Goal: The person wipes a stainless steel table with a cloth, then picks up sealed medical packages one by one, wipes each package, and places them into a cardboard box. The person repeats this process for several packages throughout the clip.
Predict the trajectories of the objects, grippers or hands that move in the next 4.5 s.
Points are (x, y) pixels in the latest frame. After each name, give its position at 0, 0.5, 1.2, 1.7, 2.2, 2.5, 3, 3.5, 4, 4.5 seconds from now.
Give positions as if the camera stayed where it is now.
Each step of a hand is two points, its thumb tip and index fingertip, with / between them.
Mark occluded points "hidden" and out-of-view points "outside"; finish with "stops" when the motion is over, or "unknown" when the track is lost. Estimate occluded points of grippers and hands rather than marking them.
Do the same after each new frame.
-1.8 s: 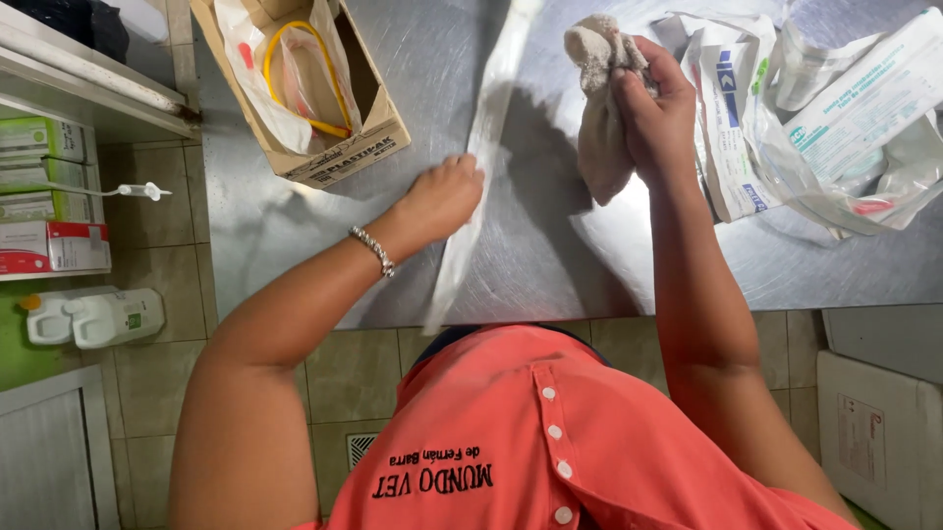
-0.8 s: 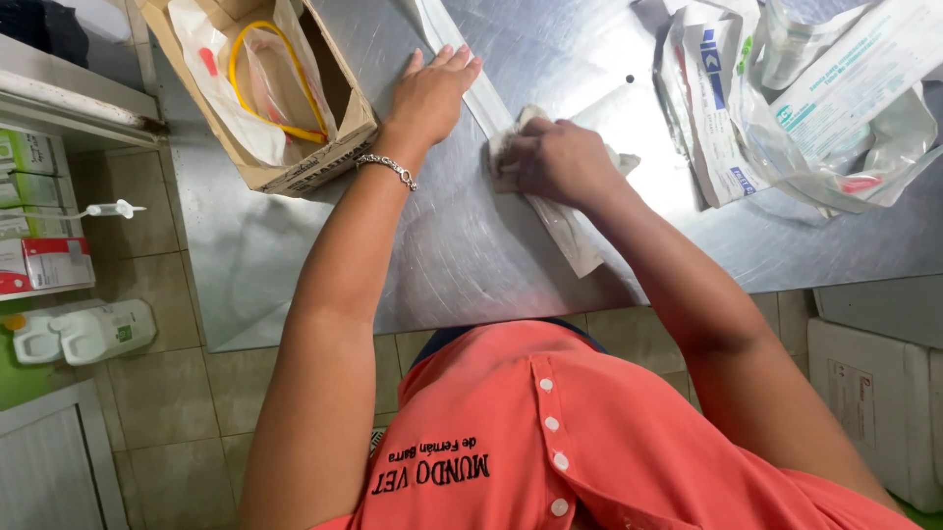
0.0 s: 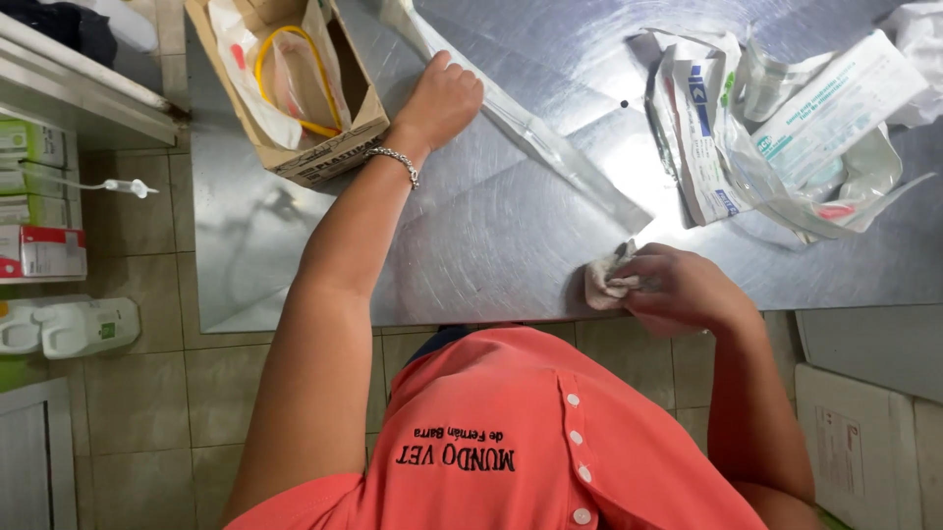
beige cloth: (610, 280) (627, 266) (478, 123) (573, 31) (543, 66) (551, 40) (578, 47) (600, 138) (574, 176) (487, 273)
long narrow catheter package with teal print: (516, 121) (534, 80) (464, 192) (447, 191) (452, 190) (450, 194) (453, 200) (502, 159) (484, 204) (497, 179)
left hand: (458, 92)/(469, 94) (502, 75)/(496, 98) (434, 219)/(426, 226) (402, 232)/(399, 216) (398, 239)/(421, 211) (398, 238)/(418, 212) (401, 239)/(421, 216) (485, 175)/(494, 148) (519, 108)/(527, 98) (527, 120)/(528, 70)
right hand: (630, 302)/(616, 284) (654, 281)/(638, 261) (480, 162)/(481, 142) (577, 44)/(580, 21) (536, 81)/(530, 78) (549, 63)/(542, 63) (574, 61)/(571, 60) (602, 106)/(597, 82) (476, 161)/(482, 158) (481, 298)/(484, 291)

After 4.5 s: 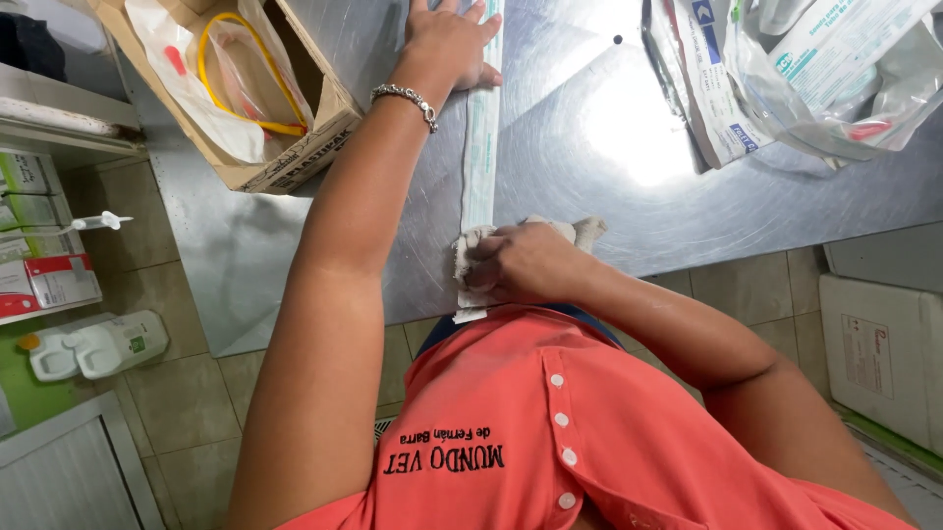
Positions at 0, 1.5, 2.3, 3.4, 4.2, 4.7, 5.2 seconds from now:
beige cloth: (483, 259) (602, 191) (602, 191) (602, 191) (602, 191) (602, 191) (644, 183)
long narrow catheter package with teal print: (482, 147) (287, 219) (279, 57) (239, 62) (238, 28) (274, 57) (274, 57)
long catheter package with green connector: (737, 8) (737, 8) (737, 8) (737, 8) (737, 8) (737, 8) (756, 19)
left hand: (504, 76)/(498, 14) (170, 244)/(211, 243) (370, 181)/(294, 165) (248, 125)/(252, 150) (266, 105)/(264, 116) (466, 99)/(463, 71) outside
right hand: (482, 283)/(484, 275) (428, 190)/(416, 135) (188, 7)/outside (247, 41)/(229, 19) (225, 54)/(233, 57) (558, 142)/(572, 94) (619, 224)/(646, 164)

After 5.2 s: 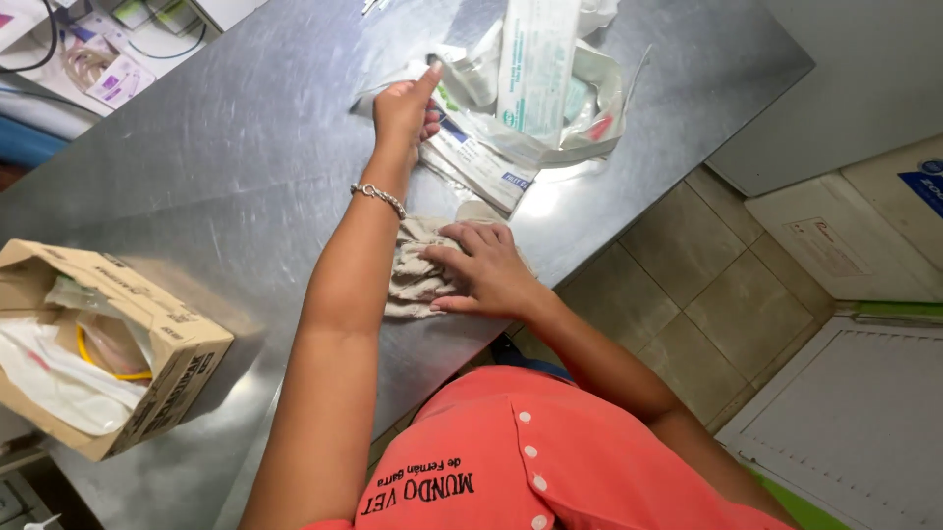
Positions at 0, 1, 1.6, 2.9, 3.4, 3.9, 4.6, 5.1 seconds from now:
beige cloth: (421, 268) (440, 280) (440, 280) (357, 299) (334, 224) (332, 249) (295, 126) (291, 105)
long catheter package with green connector: (454, 106) (333, 265) (200, 234) (215, 279) (218, 333) (200, 255) (196, 228) (194, 226)
left hand: (437, 68)/(428, 86) (286, 311)/(289, 321) (319, 401)/(284, 378) (318, 398)/(297, 390) (315, 407)/(295, 414) (324, 370)/(292, 349) (312, 366)/(290, 343) (286, 378)/(277, 355)
right hand: (434, 304)/(428, 248) (423, 284)/(388, 189) (215, 174)/(229, 155) (293, 371)/(285, 366) (243, 261)/(254, 262) (232, 292)/(236, 284) (226, 78)/(227, 84) (231, 42)/(233, 33)

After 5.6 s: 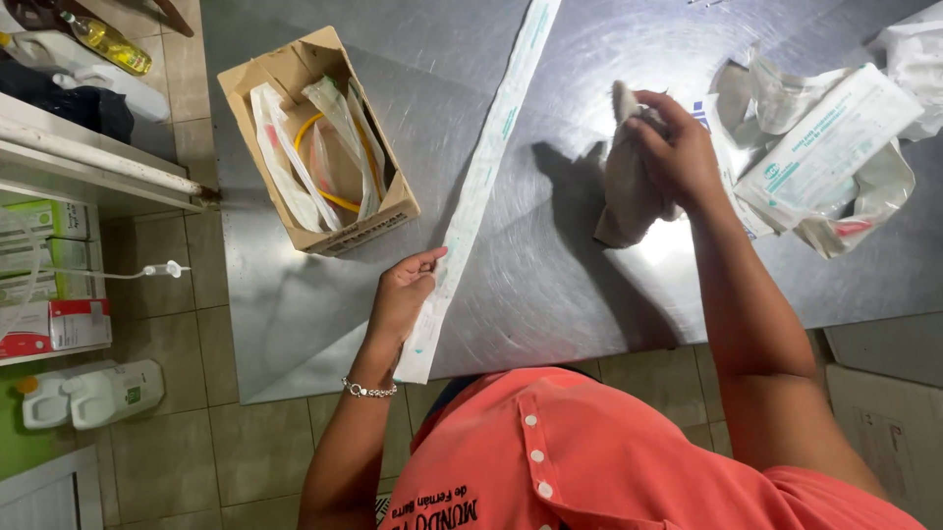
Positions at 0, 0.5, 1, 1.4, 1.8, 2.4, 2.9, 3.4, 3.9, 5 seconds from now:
beige cloth: (631, 174) (541, 219) (524, 122) (561, 148) (608, 52) (567, 187) (607, 89) (611, 41) (552, 194) (525, 254)
long catheter package with green connector: (479, 184) (491, 163) (477, 196) (478, 197) (488, 171) (508, 146) (506, 148) (516, 127) (500, 153) (484, 187)
left hand: (436, 281)/(446, 244) (454, 280)/(450, 259) (452, 278)/(446, 253) (449, 281)/(447, 257) (446, 280)/(445, 258) (477, 244)/(475, 226) (477, 237)/(479, 213) (483, 235)/(482, 211) (467, 295)/(457, 271) (458, 339)/(444, 315)
right hand: (628, 123)/(630, 93) (461, 218)/(460, 210) (506, 114)/(504, 111) (484, 143)/(481, 138) (543, 5)/(541, 11) (494, 211)/(482, 199) (532, 67)/(531, 68) outside (488, 202)/(480, 192) (467, 262)/(460, 249)

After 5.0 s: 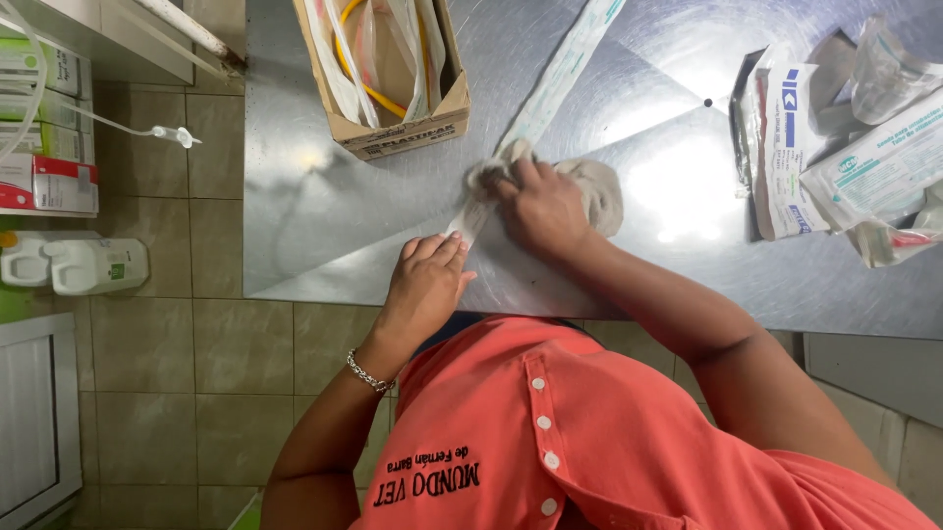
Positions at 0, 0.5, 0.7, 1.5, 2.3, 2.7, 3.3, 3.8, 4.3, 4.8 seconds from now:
beige cloth: (586, 191) (657, 152) (657, 160) stops
long catheter package with green connector: (538, 115) (543, 113) (565, 77) (564, 201) (401, 97) (383, 84) (389, 83) (418, 68) (403, 47) (379, 48)
left hand: (474, 274)/(464, 246) (499, 244)/(467, 244) (494, 200)/(481, 163) (418, 237)/(447, 220) (328, 98)/(327, 44) outside outside (313, 1)/outside (327, 6)/outside outside
right hand: (502, 195)/(497, 178) (622, 131)/(625, 104) (584, 142)/(587, 96) (704, 83)/(683, 39) (447, 107)/(444, 46) outside outside outside outside outside

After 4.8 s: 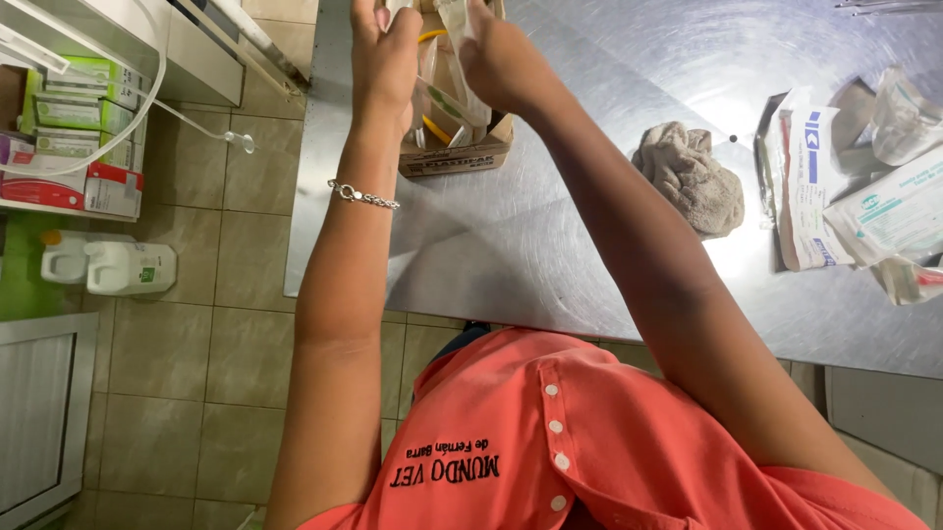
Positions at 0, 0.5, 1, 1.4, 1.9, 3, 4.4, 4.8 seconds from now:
beige cloth: (690, 180) (690, 180) (690, 180) (690, 180) (690, 180) (807, 216) (743, 194) (634, 169)
long catheter package with green connector: (454, 81) (437, 81) (441, 59) (441, 59) (440, 77) (457, 103) stops
blue-labelled package with red tube: (806, 180) (806, 180) (806, 180) (806, 180) (806, 180) (821, 179) (585, 188) (608, 152)
left hand: (409, 21)/outside outside (420, 40)/(408, 24) (426, 83)/(431, 92) (402, 93)/(398, 55) (715, 252)/(723, 219) (575, 235)/(576, 232) (566, 240)/(571, 227)
right hand: (474, 38)/(477, 10) (460, 65)/(450, 53) (467, 95)/(469, 25) (468, 86)/(462, 86) (463, 104)/(469, 70) (848, 239)/(846, 237) (721, 195)/(745, 162) (590, 201)/(593, 171)

